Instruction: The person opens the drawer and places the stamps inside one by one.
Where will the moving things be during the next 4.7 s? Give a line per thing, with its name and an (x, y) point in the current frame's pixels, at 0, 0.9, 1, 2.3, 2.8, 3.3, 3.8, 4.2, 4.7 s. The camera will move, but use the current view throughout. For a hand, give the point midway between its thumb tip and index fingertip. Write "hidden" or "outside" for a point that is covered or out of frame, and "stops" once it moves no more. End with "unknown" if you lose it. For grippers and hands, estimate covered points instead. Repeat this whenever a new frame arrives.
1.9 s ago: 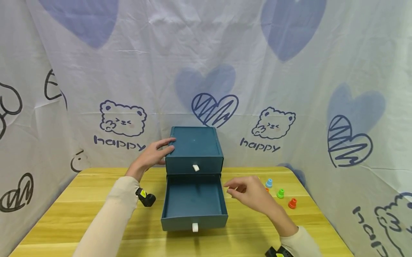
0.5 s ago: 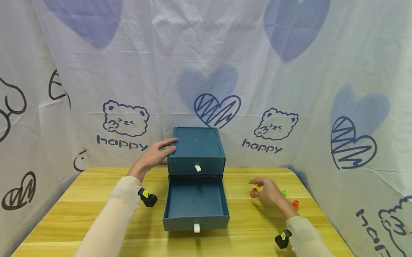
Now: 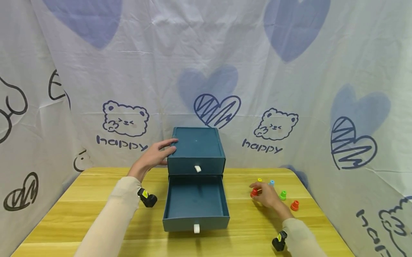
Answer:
red stamp: (254, 193) (254, 193) (254, 193) (244, 183) (238, 182) (232, 181) (223, 181) (214, 181) (203, 183)
right hand: (247, 189) (247, 190) (247, 190) (238, 181) (233, 181) (227, 181) (219, 181) (210, 182) (199, 182)

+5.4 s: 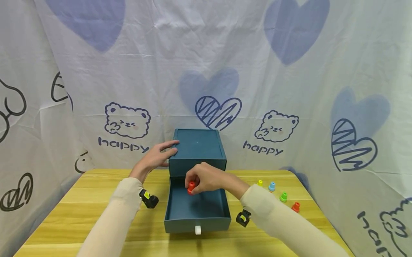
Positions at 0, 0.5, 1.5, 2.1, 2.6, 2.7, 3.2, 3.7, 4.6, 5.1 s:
red stamp: (191, 188) (187, 193) (186, 201) stops
right hand: (188, 188) (184, 192) (184, 201) (185, 200) (193, 191) (196, 189) (217, 182) (242, 181) (261, 190) (263, 193)

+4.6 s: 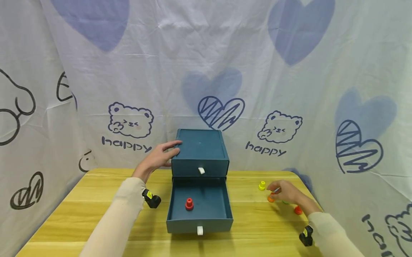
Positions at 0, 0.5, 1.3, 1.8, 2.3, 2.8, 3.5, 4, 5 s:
orange stamp: (271, 198) (271, 198) (272, 198) (272, 198) (269, 196) (264, 189) (255, 188) (249, 186) (226, 185)
right hand: (264, 191) (266, 194) (266, 194) (266, 195) (262, 192) (257, 186) (249, 185) (243, 183) (222, 182)

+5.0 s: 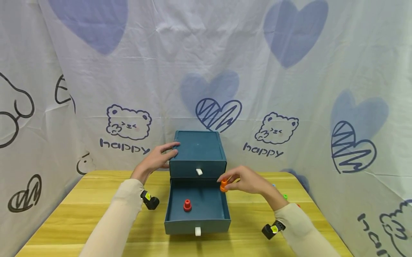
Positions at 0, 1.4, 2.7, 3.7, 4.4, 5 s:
orange stamp: (223, 186) (203, 195) (198, 200) stops
right hand: (219, 183) (199, 192) (196, 192) (221, 178) (242, 177) (262, 180)

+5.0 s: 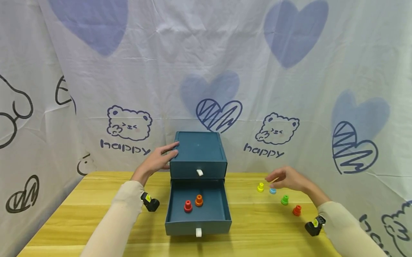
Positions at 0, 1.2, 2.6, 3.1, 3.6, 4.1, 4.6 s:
right hand: (262, 181) (290, 196) (291, 204) (291, 204) (291, 205) (290, 205) (288, 203)

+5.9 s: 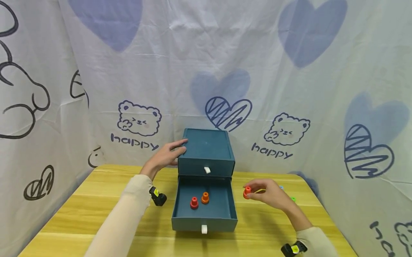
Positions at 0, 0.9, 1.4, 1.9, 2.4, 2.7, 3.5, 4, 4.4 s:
red stamp: (247, 192) (235, 192) (232, 195) (226, 194) (221, 196) (219, 199) (216, 204) stops
right hand: (241, 188) (231, 189) (228, 193) (223, 193) (218, 194) (216, 196) (214, 200) stops

